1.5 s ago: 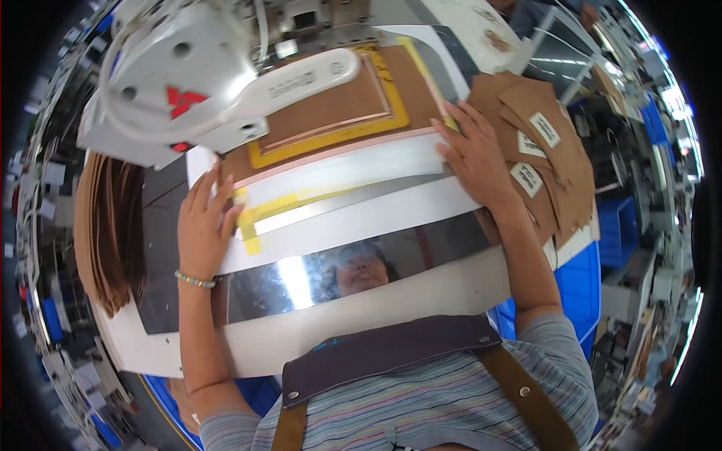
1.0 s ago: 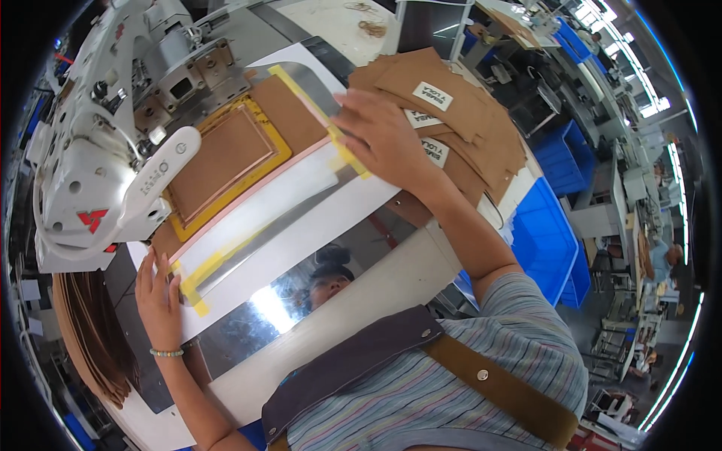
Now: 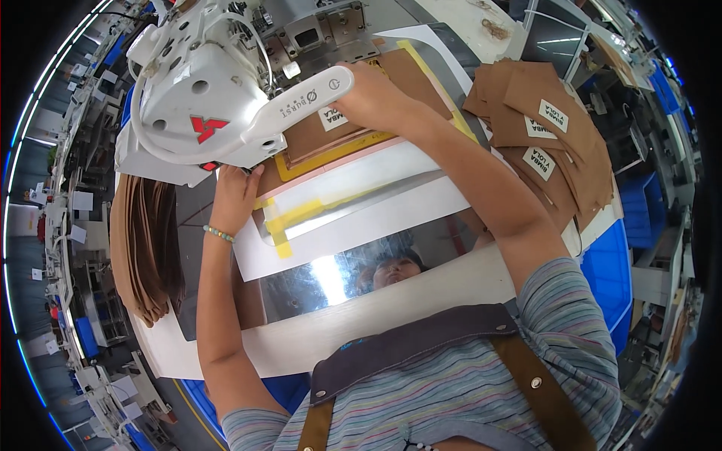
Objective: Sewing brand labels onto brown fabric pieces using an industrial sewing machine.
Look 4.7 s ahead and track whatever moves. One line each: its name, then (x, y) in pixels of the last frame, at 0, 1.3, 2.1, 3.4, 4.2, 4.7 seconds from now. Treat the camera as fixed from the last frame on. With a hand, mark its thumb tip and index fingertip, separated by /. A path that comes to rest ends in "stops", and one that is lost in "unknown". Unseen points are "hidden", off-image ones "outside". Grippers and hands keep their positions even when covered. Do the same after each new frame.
left hand: (258, 170)/(253, 159) (268, 145)/(272, 124) (272, 116)/(267, 109) (261, 161)/(262, 136) (236, 121)/(248, 112) (240, 136)/(247, 123)
right hand: (338, 104)/(328, 107) (313, 150)/(290, 159) (314, 136)/(306, 127) (316, 147)/(294, 155) (306, 151)/(288, 158) (307, 147)/(294, 154)

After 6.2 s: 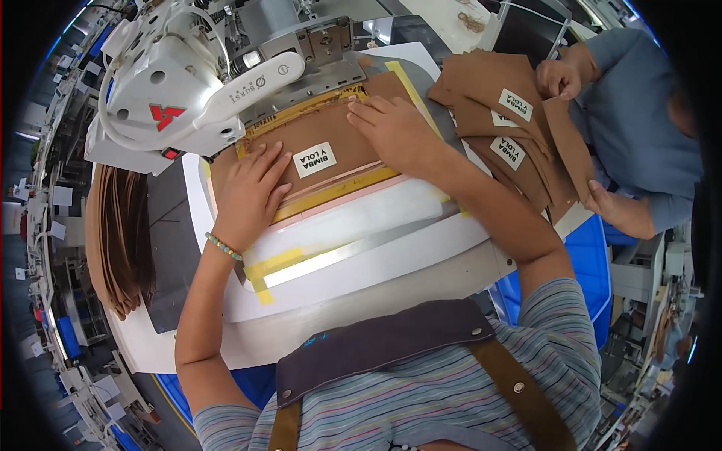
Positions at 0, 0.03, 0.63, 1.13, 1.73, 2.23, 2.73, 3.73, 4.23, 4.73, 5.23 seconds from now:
brown fabric pocket with white label: (316, 152) (316, 151) (318, 153) (314, 153) (254, 180) (218, 195) (222, 196) (211, 188) (232, 154) (237, 137) (231, 139)
large brown fabric panel: (316, 152) (316, 151) (311, 153) (307, 153) (265, 176) (237, 187) (235, 189) (228, 185) (239, 148) (241, 133) (238, 134)
left hand: (283, 186)/(286, 156) (284, 186)/(287, 155) (267, 189)/(272, 156) (275, 185)/(274, 153) (286, 187)/(282, 159) (274, 184)/(271, 159) (238, 196)/(237, 172) (255, 224)/(259, 192) (233, 201)/(240, 176) (226, 173)/(234, 151) (195, 170)/(201, 154)
right hand: (373, 135)/(352, 117) (373, 134)/(352, 117) (351, 141)/(340, 121) (344, 144)/(330, 127) (315, 152)/(306, 141) (292, 168)/(282, 152) (338, 167)/(326, 154) (291, 217)/(275, 211) (263, 200)/(260, 191) (268, 180)/(269, 173) (271, 164)/(275, 160)

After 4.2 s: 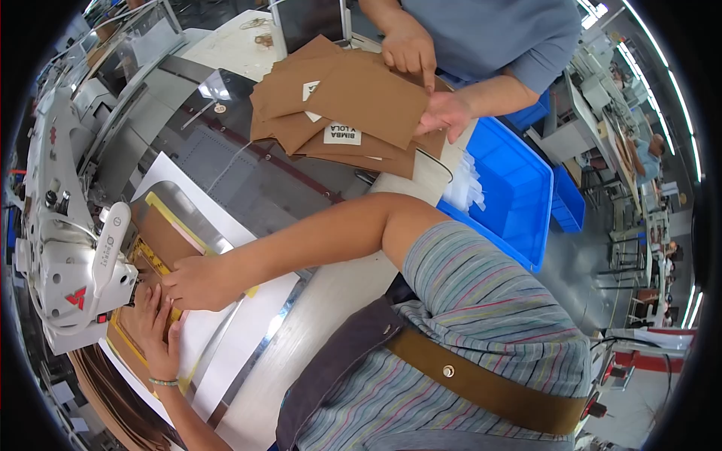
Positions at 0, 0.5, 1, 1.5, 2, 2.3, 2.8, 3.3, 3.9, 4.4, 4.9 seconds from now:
brown fabric pocket with white label: (141, 291) (138, 275) (137, 277) (132, 293) (132, 293) (132, 293) (158, 224) (143, 244) (150, 242) stops
large brown fabric panel: (144, 282) (140, 268) (141, 269) (132, 285) (132, 285) (161, 220) (163, 215) (139, 263) stops
left hand: (172, 321)/(166, 298) (155, 302)/(151, 281) (135, 312)/(133, 296) (120, 359)/(110, 354) (128, 331)/(114, 317) (140, 306)/(129, 304) (131, 301)/(129, 303) (111, 341)/(107, 337) (118, 324)/(112, 322) (122, 324)/(111, 328) (121, 335)/(110, 335)
right hand: (192, 307)/(187, 301) (186, 289)/(185, 282) (179, 276)/(180, 270) (187, 281)/(186, 276) (185, 234)/(190, 229) (182, 223)/(186, 220) (181, 210)/(190, 213) (180, 215)/(190, 217) stops

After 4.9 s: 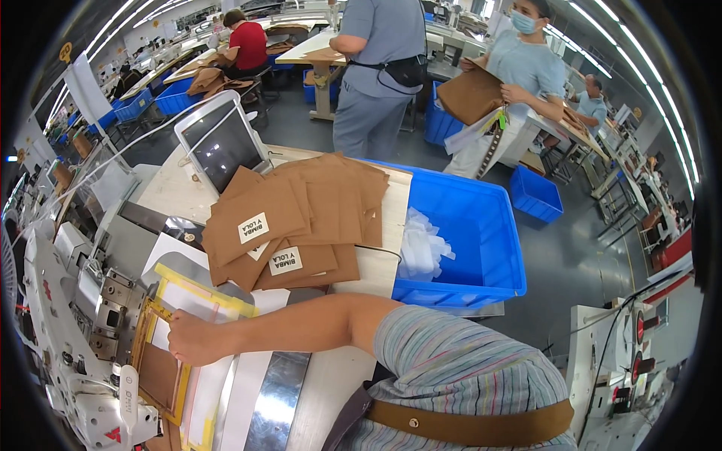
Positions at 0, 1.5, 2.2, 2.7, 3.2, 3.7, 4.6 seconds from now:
brown fabric pocket with white label: (158, 378) hidden outside hidden hidden hidden hidden
large brown fabric panel: (158, 397) hidden outside hidden hidden hidden hidden
right hand: (183, 353)/(190, 353) (183, 319)/(181, 316) (186, 336)/(184, 333) (178, 354)/(173, 344) (258, 363)/(228, 330) (228, 372)/(201, 355) (218, 406)/(205, 394)

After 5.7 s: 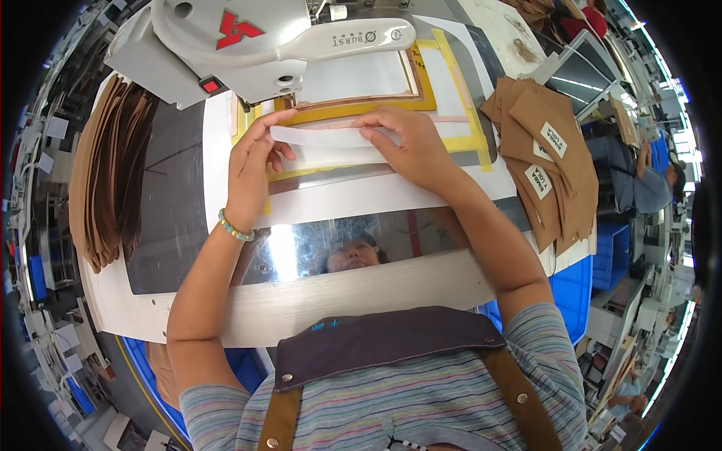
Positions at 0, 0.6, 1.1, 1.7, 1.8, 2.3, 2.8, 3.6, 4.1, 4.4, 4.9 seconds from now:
white reinforcement strip: (327, 138) (319, 147) (335, 89) (347, 84) (366, 82) (364, 82) (367, 80) hidden hidden hidden hidden
left hand: (278, 147)/(290, 112) (305, 153)/(303, 147) (298, 165)/(275, 128) (303, 163)/(280, 125) (302, 163)/(278, 123) (300, 161)/(276, 123) (302, 162)/(279, 121) (247, 149)/(219, 109) (97, 146)/(91, 141) (92, 138)/(84, 135) (83, 141)/(73, 135)
right hand: (365, 135)/(360, 127) (335, 143)/(327, 128) (329, 102)/(329, 95) (350, 78)/(350, 73) (380, 67)/(379, 65) (407, 94)/(407, 93) (407, 71)/(409, 73) (412, 97)/(389, 82) (388, 108)/(382, 107) (384, 108)/(374, 108) (386, 109)/(374, 112)

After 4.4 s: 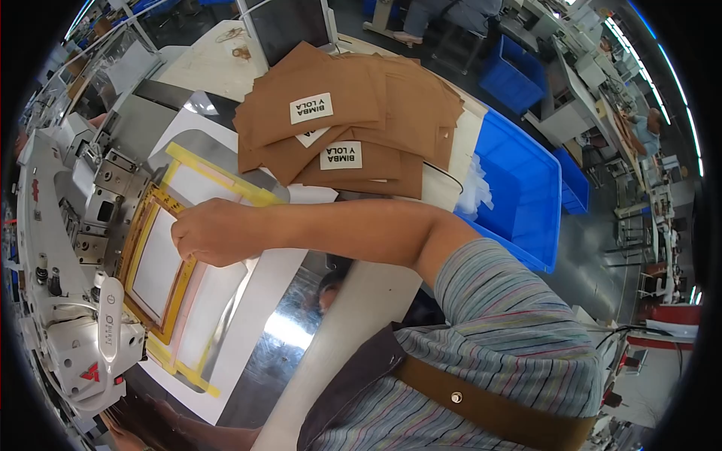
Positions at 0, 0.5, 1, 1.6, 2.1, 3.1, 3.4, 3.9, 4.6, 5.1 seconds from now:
white reinforcement strip: hidden hidden hidden hidden hidden (162, 218) (162, 218) (162, 218) (174, 183) (176, 298)
large brown fabric panel: hidden hidden outside (149, 400) (149, 388) (155, 326) (163, 271) (163, 281) (156, 357) (135, 391)
left hand: (112, 420)/(107, 422) (110, 425)/(101, 427) outside (195, 430)/(182, 423) (183, 438)/(174, 431) (170, 397)/(161, 389) (173, 354)/(167, 340) (165, 379)/(160, 371) (162, 396)/(146, 382) (165, 367)/(156, 361)
right hand: (198, 254)/(194, 261) (199, 255)/(197, 263) (215, 236)/(203, 245) (197, 347)/(184, 351) (191, 337)/(186, 339) (223, 252)/(219, 253) (246, 179)/(243, 179) (207, 168)/(205, 161) (208, 142)/(202, 139) (186, 214)/(173, 222)

